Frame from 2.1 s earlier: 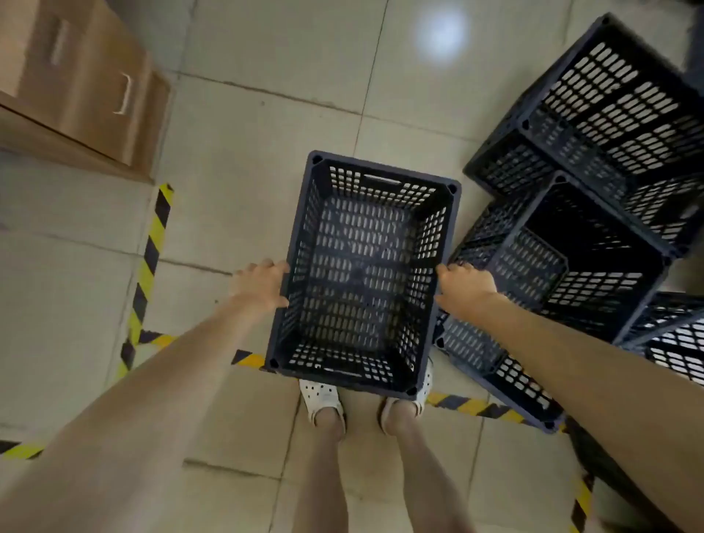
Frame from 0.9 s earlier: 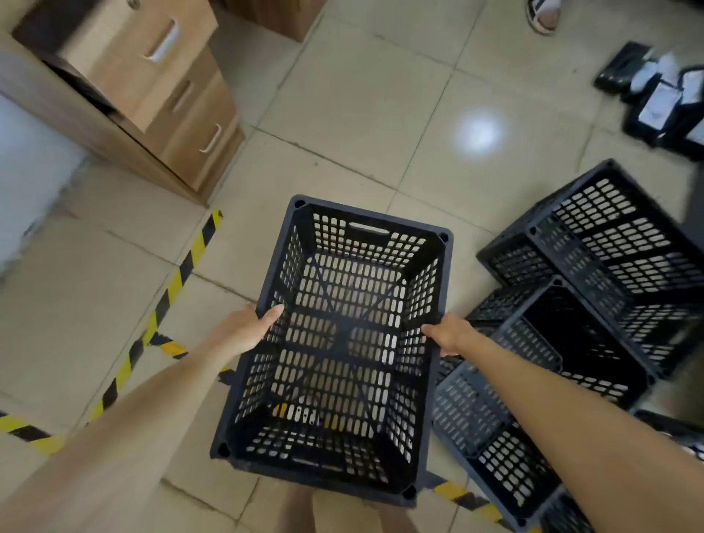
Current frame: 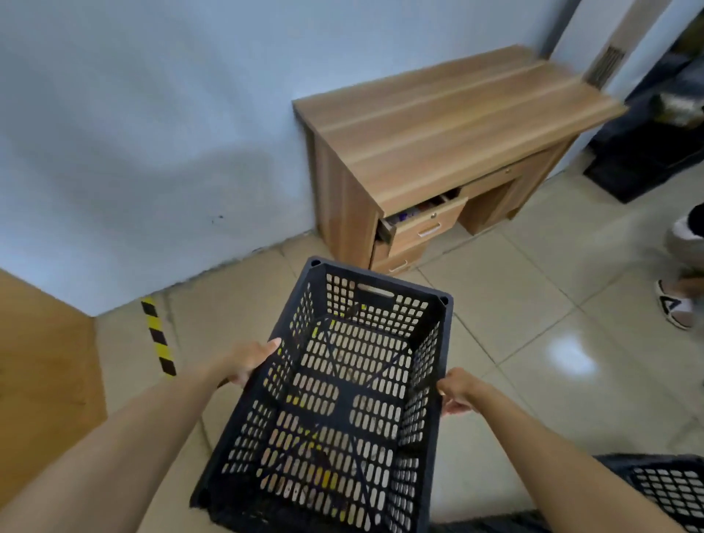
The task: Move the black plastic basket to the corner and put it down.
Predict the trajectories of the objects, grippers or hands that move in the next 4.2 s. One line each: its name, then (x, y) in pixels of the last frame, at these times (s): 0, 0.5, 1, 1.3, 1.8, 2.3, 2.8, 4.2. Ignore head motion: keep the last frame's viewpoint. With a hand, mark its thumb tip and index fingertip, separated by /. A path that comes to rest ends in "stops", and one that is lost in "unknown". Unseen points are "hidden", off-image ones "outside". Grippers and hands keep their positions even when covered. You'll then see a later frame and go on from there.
black plastic basket: (341, 401) (241, 352) (216, 289) (222, 269) (226, 250) (235, 254) (246, 273) (252, 283)
left hand: (276, 341)/(268, 370) (155, 292)/(144, 327) (119, 257)/(115, 284) (134, 242)/(127, 261) (149, 228)/(146, 240) (177, 252)/(171, 258) (197, 274)/(191, 280) (185, 175)/(185, 171)
right hand: (441, 390)/(440, 392) (319, 300)/(317, 305) (269, 217)/(270, 219) (265, 200)/(266, 202) (258, 193)/(262, 201) (261, 205)/(262, 207) (273, 231)/(272, 232) (241, 160)/(240, 164)

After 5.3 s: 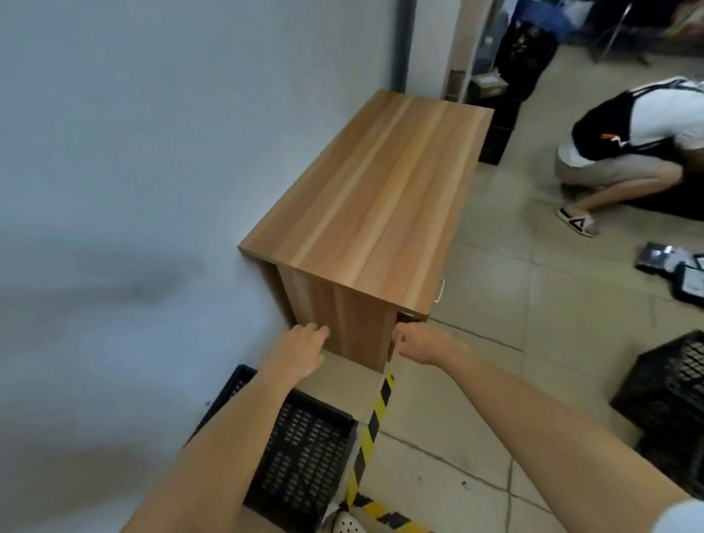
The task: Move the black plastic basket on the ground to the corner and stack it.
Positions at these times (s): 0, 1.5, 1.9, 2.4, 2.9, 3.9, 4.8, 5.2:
black plastic basket: (673, 456) (673, 456) (673, 456) (673, 456) (673, 456) outside outside (667, 516)
left hand: (321, 348)/(326, 332) outside outside outside outside outside outside/(687, 508) outside
right hand: (401, 347)/(395, 340) outside outside outside outside outside outside outside

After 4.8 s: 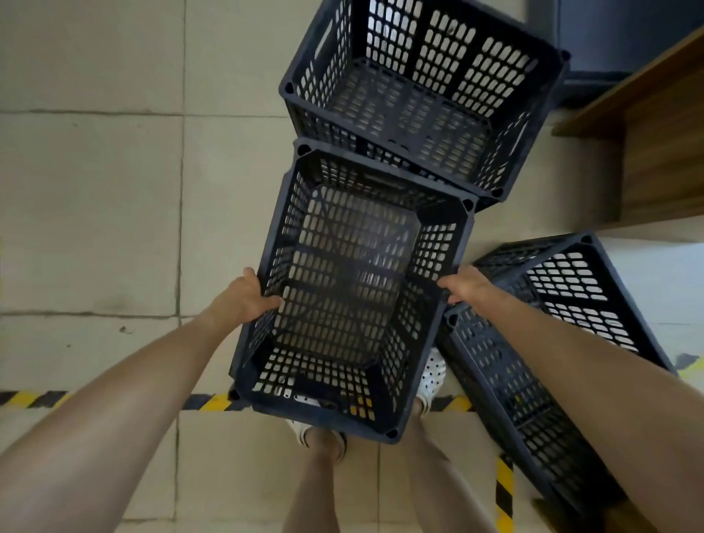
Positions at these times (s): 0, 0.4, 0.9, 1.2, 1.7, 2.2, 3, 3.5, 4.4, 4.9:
black plastic basket: (352, 288) (296, 284) (15, 332) outside outside outside outside outside outside outside
left hand: (282, 299)/(254, 283) (167, 317)/(131, 301) unknown
right hand: (434, 280)/(444, 277) (404, 259)/(412, 247) unknown

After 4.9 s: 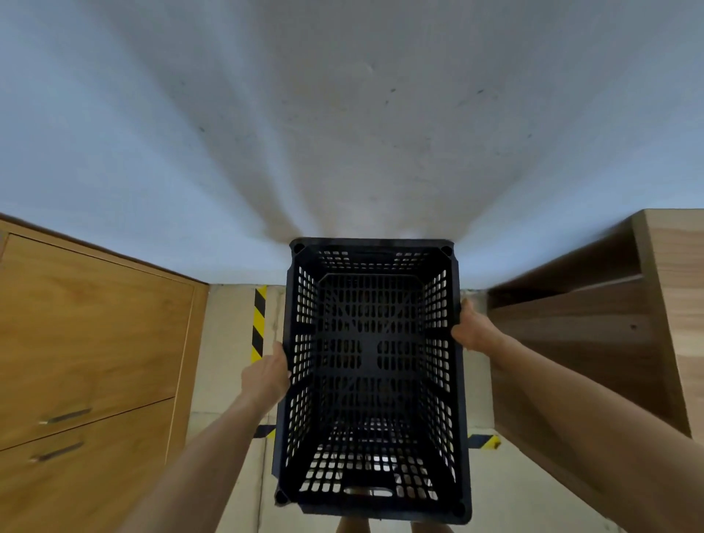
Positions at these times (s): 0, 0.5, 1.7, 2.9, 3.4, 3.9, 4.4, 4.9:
black plastic basket: (372, 374) (386, 376) (383, 427) hidden hidden hidden hidden hidden
left hand: (284, 369)/(276, 350) (295, 372)/(286, 352) (312, 299)/(323, 265) unknown
right hand: (454, 332)/(463, 302) (465, 331)/(479, 301) (512, 297)/(498, 271) unknown

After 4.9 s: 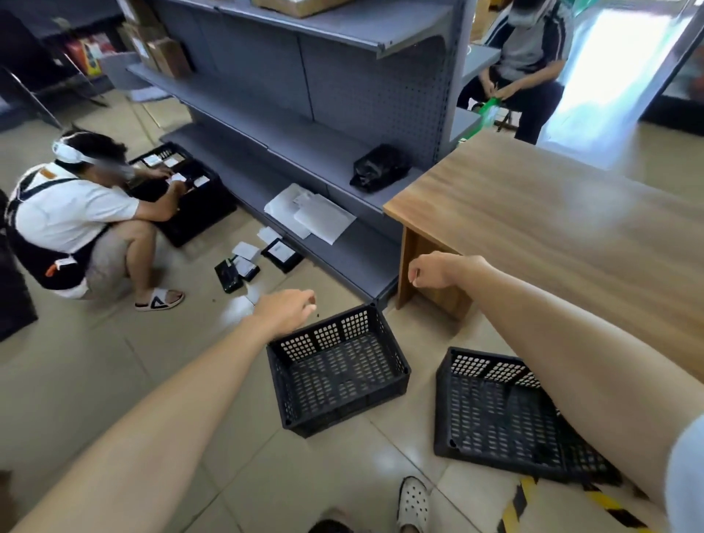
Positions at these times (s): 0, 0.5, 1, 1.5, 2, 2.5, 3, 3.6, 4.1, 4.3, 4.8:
black plastic basket: (339, 368) (339, 368) (339, 368) (337, 367) (332, 383) (332, 373) (291, 317) (217, 306) (150, 395) (137, 465) outside
left hand: (312, 303)/(310, 304) (296, 268)/(302, 267) (324, 282)/(330, 280) (338, 321)/(339, 310) (333, 331)/(327, 320) (308, 324)/(301, 318) (248, 280)/(237, 277) (113, 292)/(94, 292) (4, 454)/outside outside outside
right hand: (416, 281)/(413, 283) (388, 281)/(385, 285) (396, 334)/(397, 341) (386, 383)/(386, 388) (381, 385)/(381, 390) (373, 372)/(375, 376) (347, 279)/(350, 283) (236, 209)/(248, 190) (119, 281)/(115, 256) (47, 345)/(35, 331) outside

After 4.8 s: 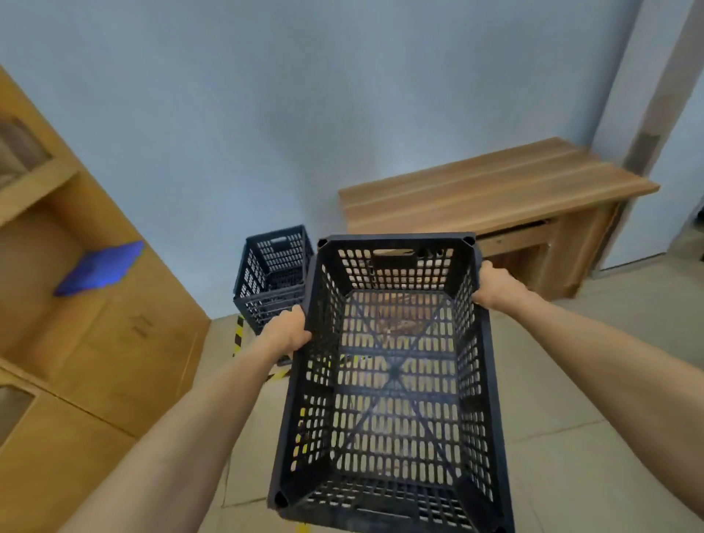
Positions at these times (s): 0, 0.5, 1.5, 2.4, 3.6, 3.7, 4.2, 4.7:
black plastic basket: (394, 379) (294, 350) (246, 264) (254, 224) stops
left hand: (310, 332)/(298, 317) (211, 319)/(209, 310) (190, 243)/(185, 238) (209, 206)/(205, 204) (218, 216)/(213, 212) (217, 220)/(212, 213) (216, 223)/(212, 217) (216, 227)/(208, 214)
right hand: (471, 295)/(485, 274) (340, 273)/(352, 251) (279, 210)/(285, 202) (279, 180)/(284, 174) (282, 198)/(290, 192) (283, 203)/(291, 195) (284, 209)/(290, 200) (287, 210)/(292, 201)

